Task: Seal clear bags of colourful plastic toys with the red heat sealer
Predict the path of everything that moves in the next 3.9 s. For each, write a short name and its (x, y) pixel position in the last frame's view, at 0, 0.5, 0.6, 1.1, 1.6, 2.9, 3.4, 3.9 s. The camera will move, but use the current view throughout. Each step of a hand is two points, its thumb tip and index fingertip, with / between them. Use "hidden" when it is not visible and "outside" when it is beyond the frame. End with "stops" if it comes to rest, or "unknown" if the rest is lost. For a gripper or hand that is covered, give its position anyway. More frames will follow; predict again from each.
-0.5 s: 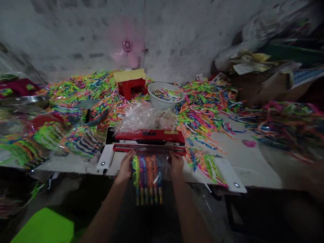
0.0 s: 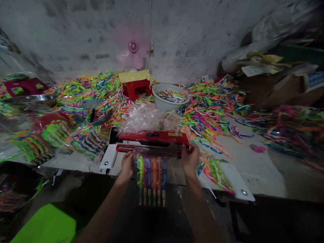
clear bag of colourful toys: (151, 178) (153, 177) (153, 177) (153, 177) (153, 168) stops
left hand: (136, 151)/(131, 152) (136, 138)/(134, 134) (142, 137)/(140, 132) (145, 136)/(144, 132) (142, 132)/(143, 133) (145, 149)/(150, 148) (151, 147)/(155, 149) (147, 140)/(150, 142)
right hand: (183, 143)/(186, 144) (174, 137)/(175, 138) (174, 137)/(176, 137) (179, 135)/(179, 135) (164, 149)/(163, 139) (164, 151)/(162, 152) stops

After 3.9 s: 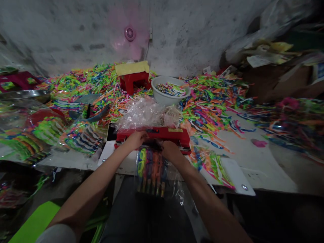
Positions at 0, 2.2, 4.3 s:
clear bag of colourful toys: (151, 171) (88, 197) (55, 150)
clear bag of colourful toys: (26, 146) (26, 146) outside
left hand: (146, 137)/(149, 138) (46, 229)/(52, 232) unknown
right hand: (162, 148)/(161, 148) (128, 177)/(128, 170) (109, 192)/(110, 188)

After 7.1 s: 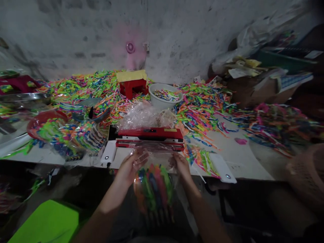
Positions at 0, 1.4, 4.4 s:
clear bag of colourful toys: (153, 189) (153, 219) (151, 166)
left hand: (140, 151)/(140, 148) (99, 206)/(102, 208) unknown
right hand: (174, 152)/(173, 156) (201, 207)/(195, 211) (168, 145)/(168, 148)

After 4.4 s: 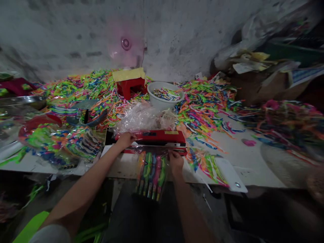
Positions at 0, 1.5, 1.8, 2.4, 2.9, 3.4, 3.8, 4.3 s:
clear plastic offcut strip: hidden hidden hidden hidden hidden hidden (147, 146) (147, 110)
right hand: (169, 149)/(169, 152) (166, 137)/(166, 137) (168, 141)/(165, 141) (165, 154)/(159, 148) (165, 152)/(160, 153) (164, 152)/(159, 151) (163, 151)/(159, 149) (163, 111)/(160, 107)

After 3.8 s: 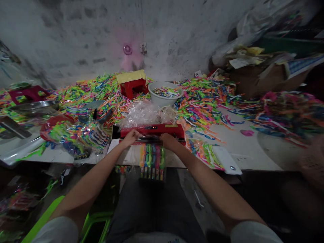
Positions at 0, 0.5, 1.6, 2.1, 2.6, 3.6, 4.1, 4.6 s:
clear bag of colourful toys: (152, 161) (152, 166) (140, 173) (7, 197) (48, 159) (64, 148) (59, 136) (59, 136)
clear bag of mostly green toys: (59, 132) (59, 132) (59, 132) (59, 132) (55, 140) (35, 101) (118, 138) (143, 185)
clear plastic offcut strip: (149, 138) (148, 106) hidden hidden hidden hidden hidden hidden
left hand: (142, 132)/(137, 135) (135, 107)/(136, 108) (127, 180)/(129, 170) unknown
right hand: (163, 141)/(160, 141) (162, 106)/(159, 103) unknown

